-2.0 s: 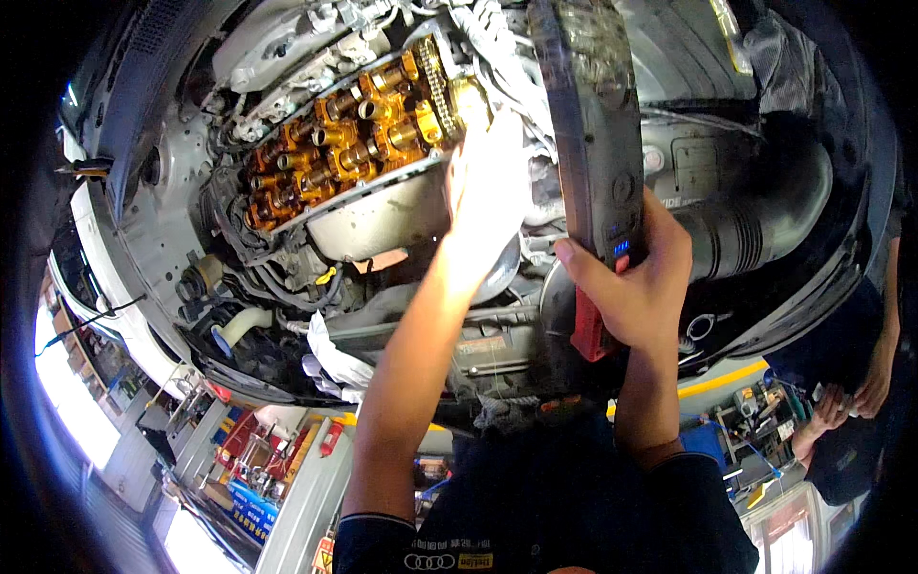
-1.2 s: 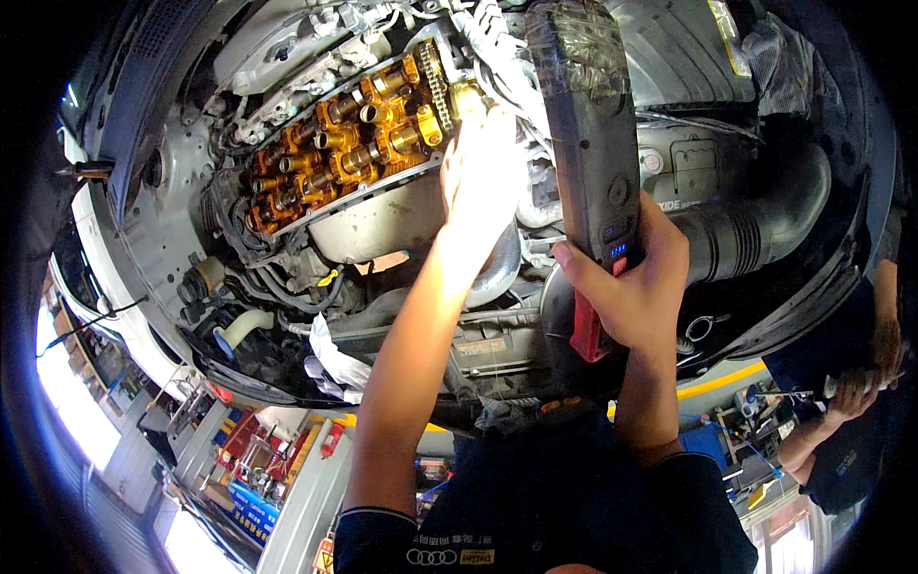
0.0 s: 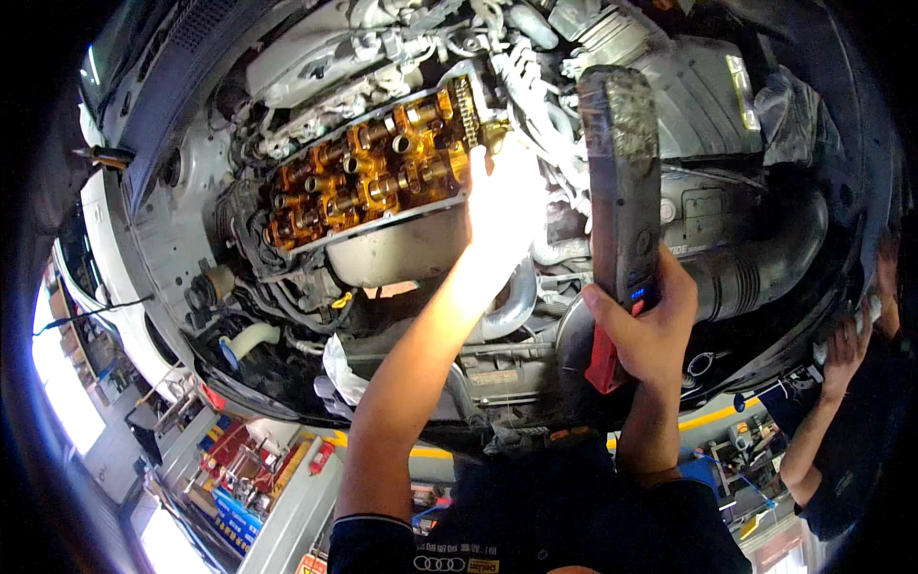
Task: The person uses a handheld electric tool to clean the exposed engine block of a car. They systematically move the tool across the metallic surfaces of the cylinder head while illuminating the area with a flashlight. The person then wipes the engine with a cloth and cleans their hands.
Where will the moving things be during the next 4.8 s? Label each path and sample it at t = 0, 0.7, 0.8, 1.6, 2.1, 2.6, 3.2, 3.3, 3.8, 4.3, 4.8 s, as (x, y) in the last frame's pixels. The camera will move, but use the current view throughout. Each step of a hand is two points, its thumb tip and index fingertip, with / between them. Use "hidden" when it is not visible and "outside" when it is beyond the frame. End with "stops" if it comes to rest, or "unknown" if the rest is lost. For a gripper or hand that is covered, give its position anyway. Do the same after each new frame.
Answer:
black and red work light: (622, 227) (576, 113) (562, 93) (573, 112) (576, 113) (573, 113) (574, 119) stops
left hand: (536, 188)/(530, 154) (536, 148)/(525, 117) (539, 146)/(525, 114) (527, 166)/(521, 142) (526, 159)/(523, 135) (524, 185)/(532, 152) (523, 233)/(539, 199) (531, 235)/(551, 204) (519, 204)/(524, 189) (519, 217)/(530, 191) (532, 223)/(544, 193)
right hand: (592, 290)/(615, 254) (578, 181)/(617, 162) (569, 161)/(605, 143) (586, 169)/(595, 144) (590, 170)/(602, 140) (586, 173)/(603, 146) (585, 166)/(601, 142) stops

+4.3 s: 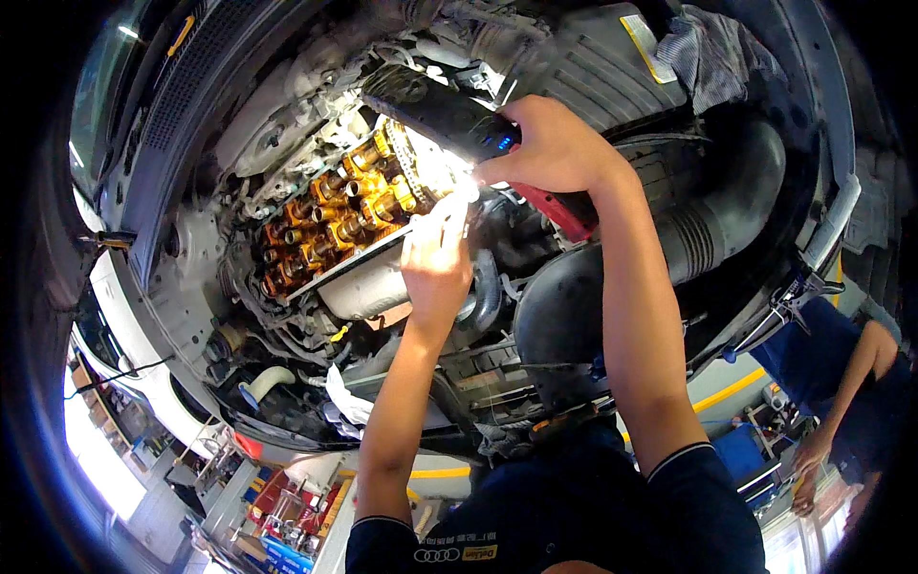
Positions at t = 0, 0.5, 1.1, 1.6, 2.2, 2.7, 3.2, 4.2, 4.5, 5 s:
black and red work light: (475, 132) (475, 135) (475, 134) (477, 134) (481, 131) (494, 134) (485, 148) stops
left hand: (461, 230)/(463, 205) (481, 233)/(485, 203) (477, 232)/(482, 204) (474, 220)/(478, 192) (470, 209)/(478, 187) (471, 200)/(478, 182) (472, 198)/(472, 184) (480, 200)/(478, 192) (476, 199)/(476, 191) (471, 191)/(472, 185)

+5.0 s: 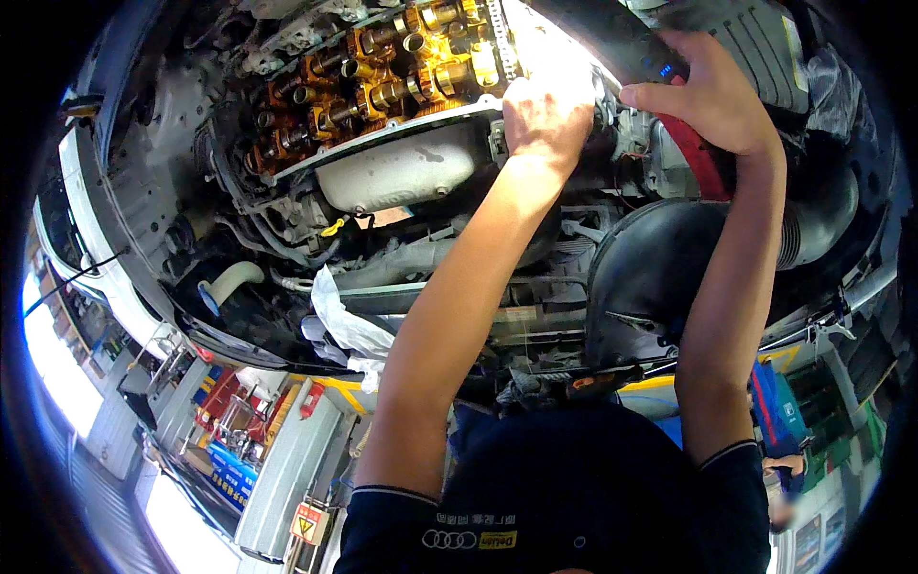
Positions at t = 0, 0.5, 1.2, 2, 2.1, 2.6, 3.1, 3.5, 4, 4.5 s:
black and red work light: (635, 55) (636, 54) (637, 60) (634, 55) (638, 50) (636, 43) (633, 38) (627, 36) stops
left hand: (565, 92)/(567, 86) (567, 94)/(567, 90) (566, 92)/(567, 90) (571, 85)/(568, 77) (569, 82)/(567, 65) (566, 71)/(567, 59) (554, 52)/(551, 42) (529, 41)/(523, 32) outside outside
right hand: (631, 100)/(637, 69) (632, 97)/(640, 67) (630, 98)/(643, 69) (634, 98)/(648, 74) (635, 97)/(646, 74) (640, 90)/(641, 54) (644, 89)/(650, 55) (646, 92)/(653, 67) stops

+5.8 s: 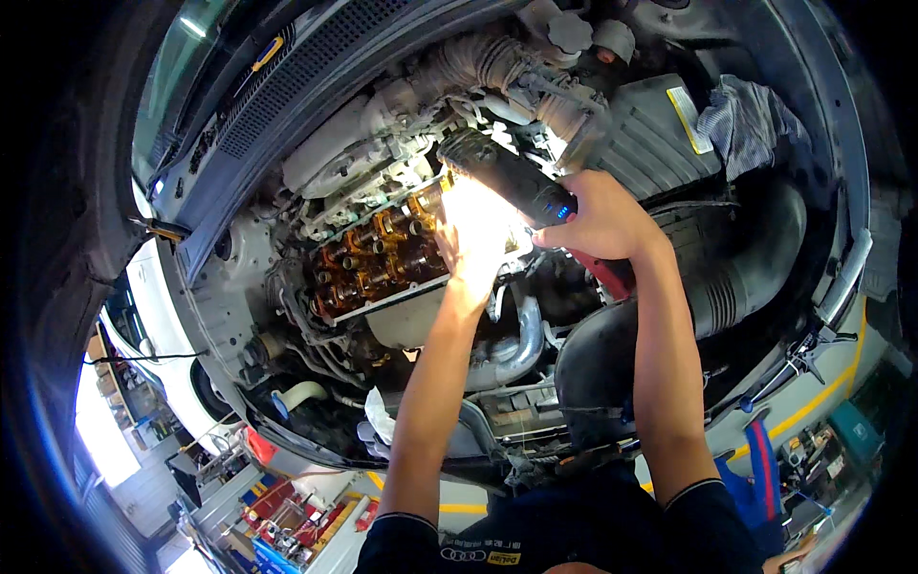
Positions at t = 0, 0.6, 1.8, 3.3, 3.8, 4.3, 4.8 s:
left hand: (490, 203)/(479, 200) (499, 222)/(490, 214) (501, 206)/(500, 218) (481, 204)/(479, 204) (486, 208)/(483, 207) (488, 204)/(482, 202) (468, 189)/(469, 179)

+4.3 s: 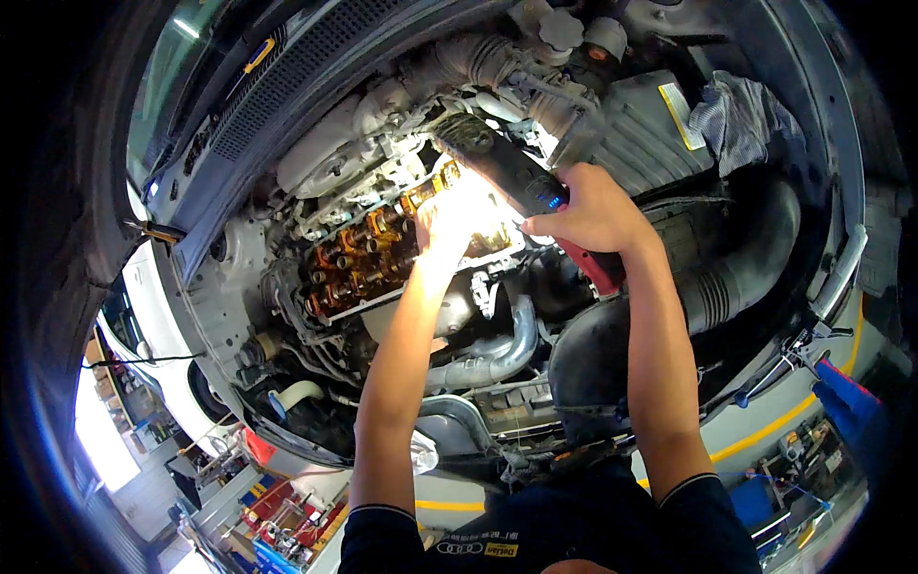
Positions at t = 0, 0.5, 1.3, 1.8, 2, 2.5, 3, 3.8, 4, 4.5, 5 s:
black and red work light: (531, 187) (528, 185) (514, 190) (628, 418) (595, 474) (657, 510) (693, 485) (784, 420) (783, 421) (805, 411) (789, 410)
thin black-handled scraper: hidden hidden hidden (386, 468) (386, 445) (409, 430) (398, 475) (566, 496) (605, 485) (652, 449) hidden
left hand: (482, 202)/(475, 200) (461, 187)/(462, 177) (444, 308)/(454, 291) (380, 469)/(375, 458) (388, 445)/(388, 438) (405, 440)/(410, 436) (398, 485)/(396, 478) (581, 493)/(564, 481) (616, 485)/(599, 471) (660, 450)/(649, 436) (699, 422)/(691, 406)
right hand: (540, 226)/(562, 207) (537, 226)/(558, 203) (513, 216)/(534, 190) (623, 445)/(632, 410) (603, 492)/(609, 471) (647, 525)/(651, 510) (683, 509)/(686, 492) (780, 455)/(773, 427) (779, 454)/(772, 429) (802, 448)/(791, 420) (789, 446)/(777, 420)

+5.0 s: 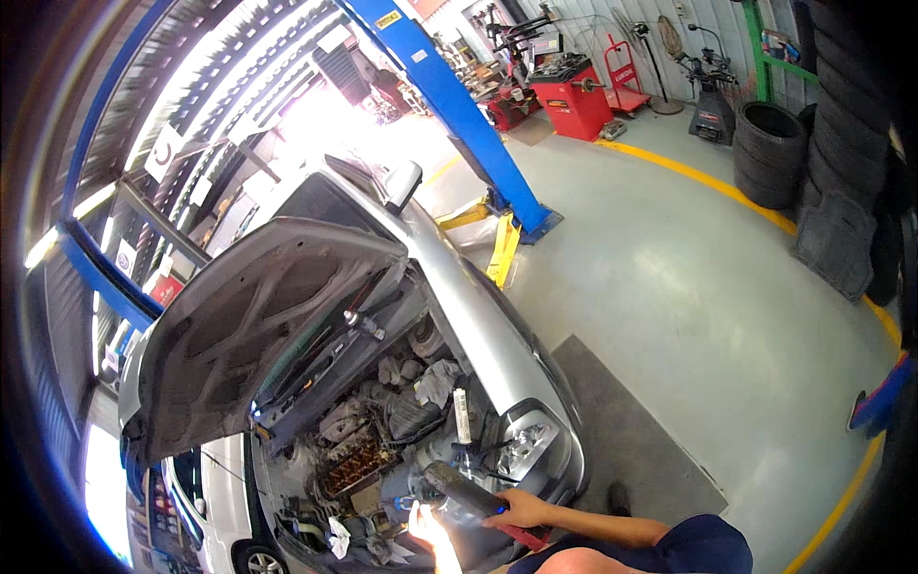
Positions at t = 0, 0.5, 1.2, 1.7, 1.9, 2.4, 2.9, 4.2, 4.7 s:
black and red work light: (482, 502) (491, 492) (427, 561) (421, 518) (443, 476) (438, 481) (435, 489) stops
thin black-handled scraper: hidden hidden (420, 573) outside outside outside outside hidden hidden
small blue and white blade case: hidden hidden hidden hidden (417, 488) (417, 488) (404, 501) (399, 492) hidden
left hand: (423, 507)/(421, 500) (455, 499)/(455, 487) (425, 572)/(423, 570) outside outside outside outside (355, 530)/(342, 535) (347, 545)/(344, 541)
right hand: (484, 524)/(492, 515) (492, 515)/(493, 496) outside/(425, 564) (416, 532)/(430, 520) (437, 489)/(457, 481) (436, 481)/(443, 464) (417, 508)/(413, 501) (435, 543)/(419, 548) (439, 558)/(428, 551)

